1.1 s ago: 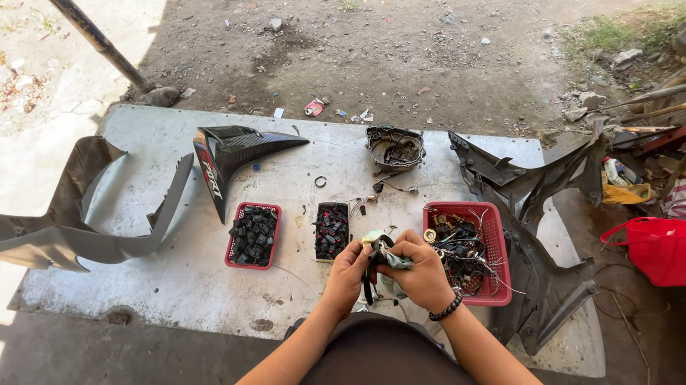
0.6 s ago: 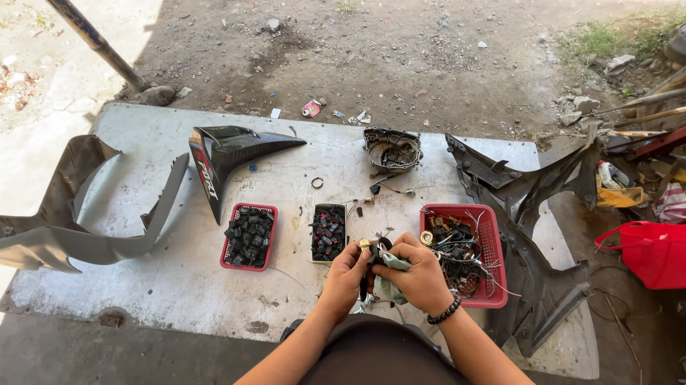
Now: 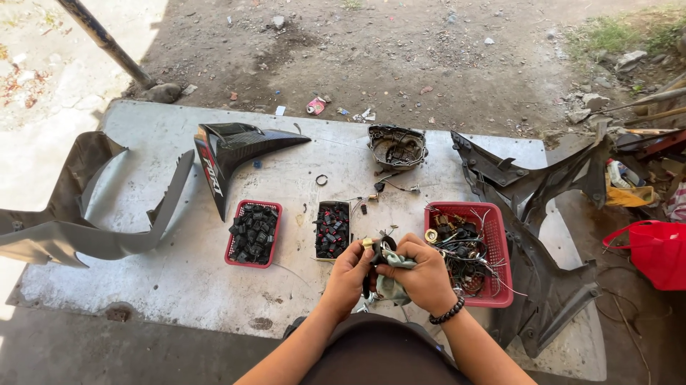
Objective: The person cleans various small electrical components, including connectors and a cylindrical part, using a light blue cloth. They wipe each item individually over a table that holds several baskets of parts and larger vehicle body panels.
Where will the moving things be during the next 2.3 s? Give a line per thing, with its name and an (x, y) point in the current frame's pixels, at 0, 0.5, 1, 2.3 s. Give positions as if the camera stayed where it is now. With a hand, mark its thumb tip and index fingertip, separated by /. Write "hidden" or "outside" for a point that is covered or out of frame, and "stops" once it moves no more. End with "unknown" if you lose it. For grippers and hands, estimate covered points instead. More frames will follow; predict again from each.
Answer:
right hand: (380, 272)/(398, 269) (376, 262)/(384, 253) (377, 263)/(394, 261) (374, 259)/(379, 247)

